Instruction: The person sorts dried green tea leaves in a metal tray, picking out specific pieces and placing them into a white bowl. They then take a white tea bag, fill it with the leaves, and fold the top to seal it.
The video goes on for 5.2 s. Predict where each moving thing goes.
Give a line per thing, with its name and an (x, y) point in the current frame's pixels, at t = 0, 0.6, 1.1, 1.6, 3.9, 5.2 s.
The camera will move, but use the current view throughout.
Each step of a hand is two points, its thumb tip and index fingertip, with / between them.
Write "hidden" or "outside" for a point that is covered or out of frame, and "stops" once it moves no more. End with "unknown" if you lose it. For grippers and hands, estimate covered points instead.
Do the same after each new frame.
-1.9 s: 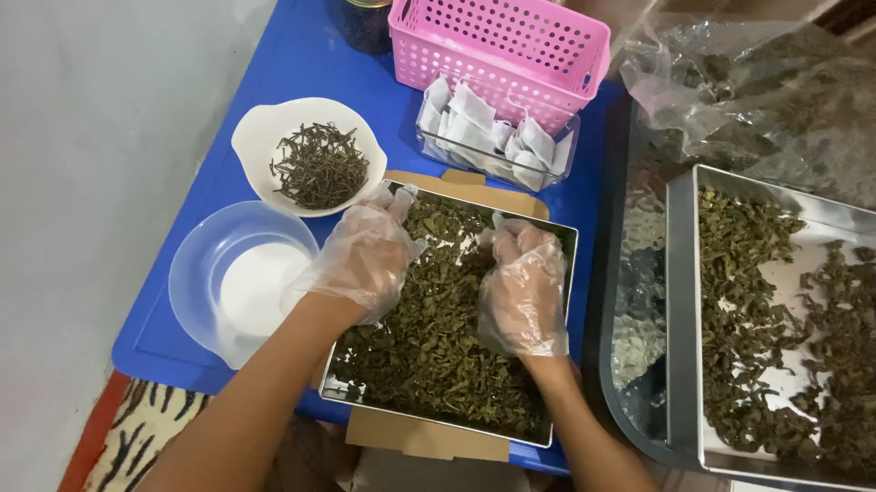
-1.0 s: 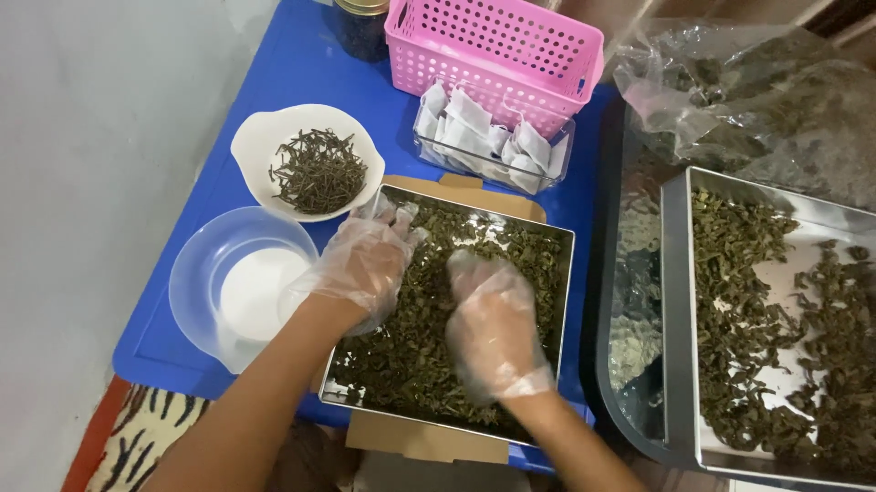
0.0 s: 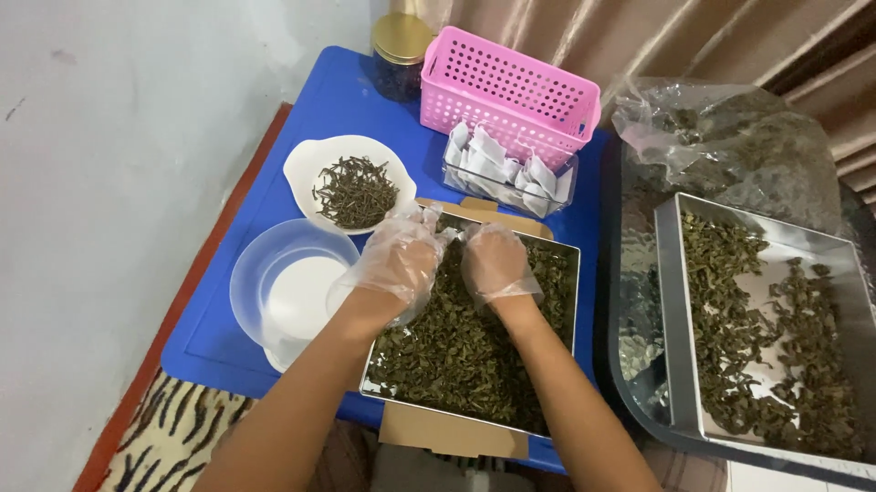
left hand: (431, 246)/(432, 241) (441, 259)/(444, 249) (483, 278)/(480, 264) (475, 272)/(470, 281) (415, 231)/(424, 227) (480, 268)/(470, 258)
right hand: (473, 237)/(477, 244) (494, 276)/(499, 269) (499, 274)/(493, 268) (499, 278)/(492, 272) (519, 287)/(513, 239) (483, 284)/(485, 282)

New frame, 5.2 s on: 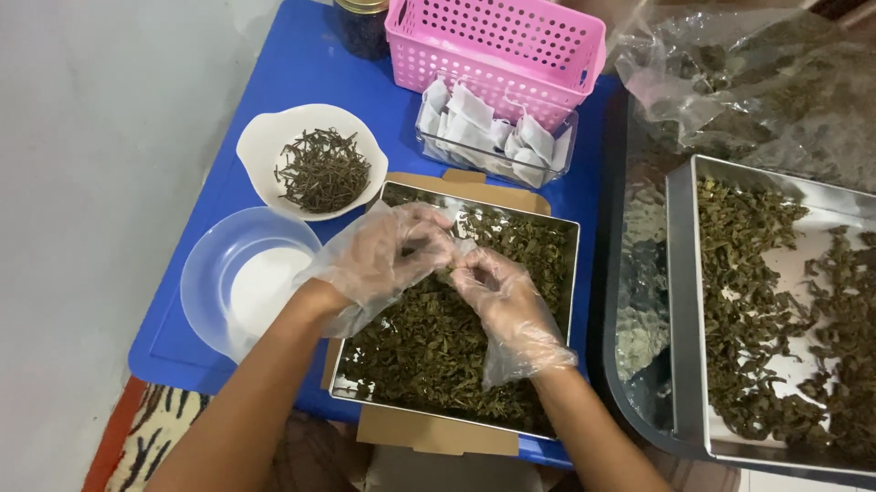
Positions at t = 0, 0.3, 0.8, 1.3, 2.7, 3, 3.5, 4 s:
left hand: (446, 261)/(437, 247) (441, 246)/(438, 245) (453, 251)/(439, 224) (450, 258)/(419, 259) (375, 199)/(359, 175) (383, 210)/(373, 196) (397, 227)/(401, 226) (410, 232)/(409, 222)
right hand: (450, 279)/(452, 277) (464, 262)/(454, 259) (456, 264)/(455, 256) (474, 273)/(463, 270) (419, 247)/(428, 241) (419, 247)/(425, 248) (428, 237)/(424, 235) (417, 248)/(420, 252)

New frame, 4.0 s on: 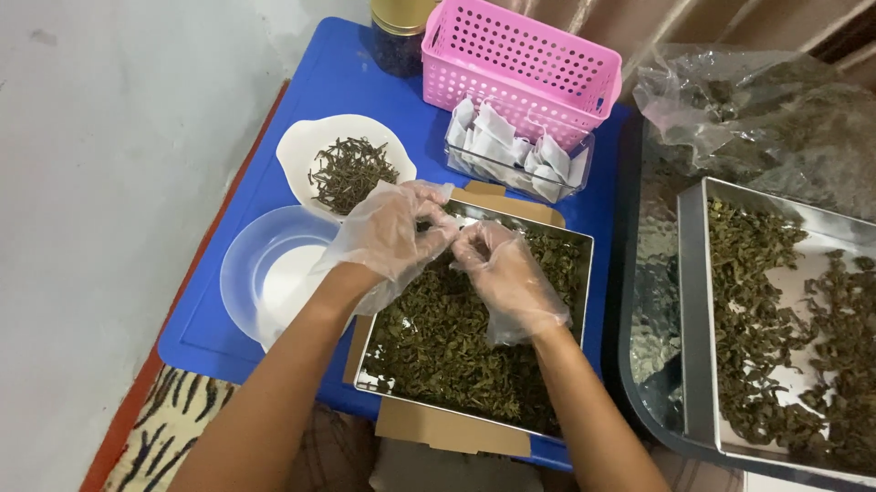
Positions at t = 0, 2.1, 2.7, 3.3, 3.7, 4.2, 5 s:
left hand: (445, 234)/(443, 225) (389, 181)/(356, 177) (454, 219)/(447, 213) (466, 212)/(450, 201) (458, 221)/(424, 225) (370, 187)/(338, 175) (337, 167)/(338, 158)
right hand: (453, 248)/(454, 253) (430, 238)/(442, 226) (456, 224)/(467, 215) (459, 235)/(467, 236) (468, 232)/(470, 233) (478, 224)/(476, 234) (463, 243)/(467, 231)

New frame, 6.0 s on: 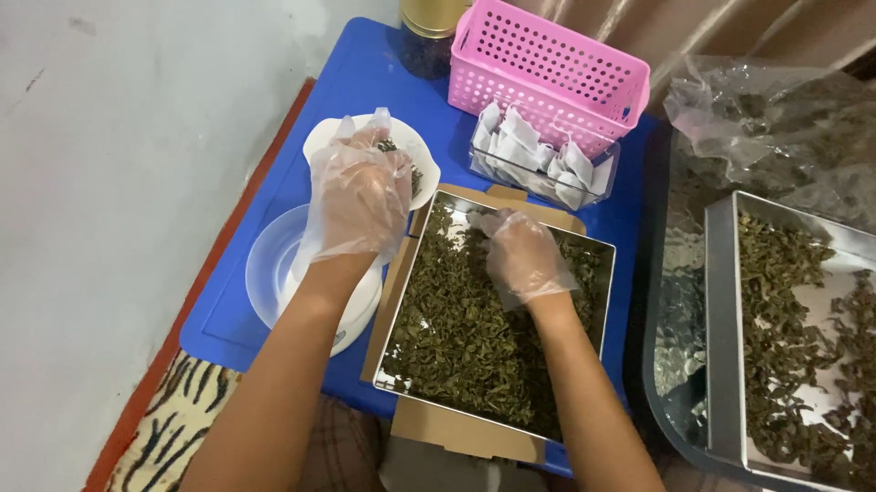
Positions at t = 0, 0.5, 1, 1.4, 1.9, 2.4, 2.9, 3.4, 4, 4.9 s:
left hand: (397, 158)/(397, 143) (396, 154)/(397, 138) (395, 151)/(396, 133) (391, 153)/(395, 133) (385, 154)/(392, 133) (385, 152)/(395, 131) (452, 201)/(447, 196) (480, 224)/(467, 216) (372, 170)/(366, 158) (406, 166)/(403, 156)
right hand: (496, 249)/(496, 238) (518, 242)/(505, 230) (489, 252)/(478, 252) (503, 247)/(501, 234) (536, 248)/(492, 214) (494, 217)/(490, 207) (500, 249)/(498, 237) (490, 244)/(501, 241) (510, 239)/(516, 241) (505, 245)/(496, 239)

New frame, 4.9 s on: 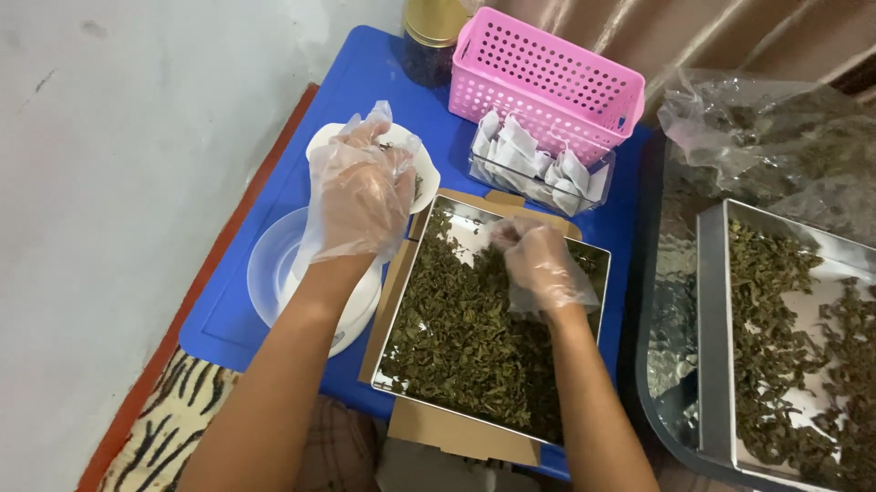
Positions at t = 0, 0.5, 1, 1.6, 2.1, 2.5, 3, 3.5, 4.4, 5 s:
dried tea leaf piece: hidden hidden hidden hidden hidden hidden hidden hidden (487, 230) (503, 241)
left hand: (409, 170)/(406, 161) (413, 170)/(402, 147) (413, 172)/(401, 145) (417, 171)/(398, 139) (429, 185)/(413, 158) (440, 196)/(427, 172) (447, 211)/(437, 192) (461, 228)/(450, 213) (486, 242)/(470, 236) (508, 236)/(480, 237)
right hand: (504, 249)/(495, 243) (480, 246)/(486, 245) (488, 251)/(504, 239) (502, 248)/(501, 245) (488, 266)/(489, 264) (481, 259)/(490, 255) (461, 270)/(465, 268) (490, 272)/(481, 272) (493, 251)/(492, 236) (517, 242)/(508, 239)

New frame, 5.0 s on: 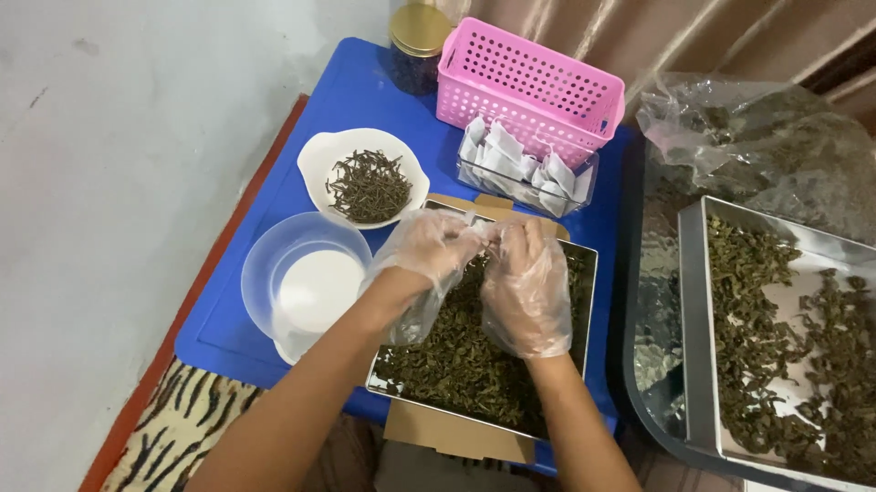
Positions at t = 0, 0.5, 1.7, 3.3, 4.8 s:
left hand: (494, 238)/(468, 240) (444, 267)/(436, 269) (445, 211)/(410, 197) (441, 229)/(414, 226) (465, 256)/(436, 262)
right hand: (503, 244)/(494, 241) (490, 217)/(475, 225) (512, 316)/(481, 287) (456, 325)/(456, 325) (481, 315)/(489, 304)

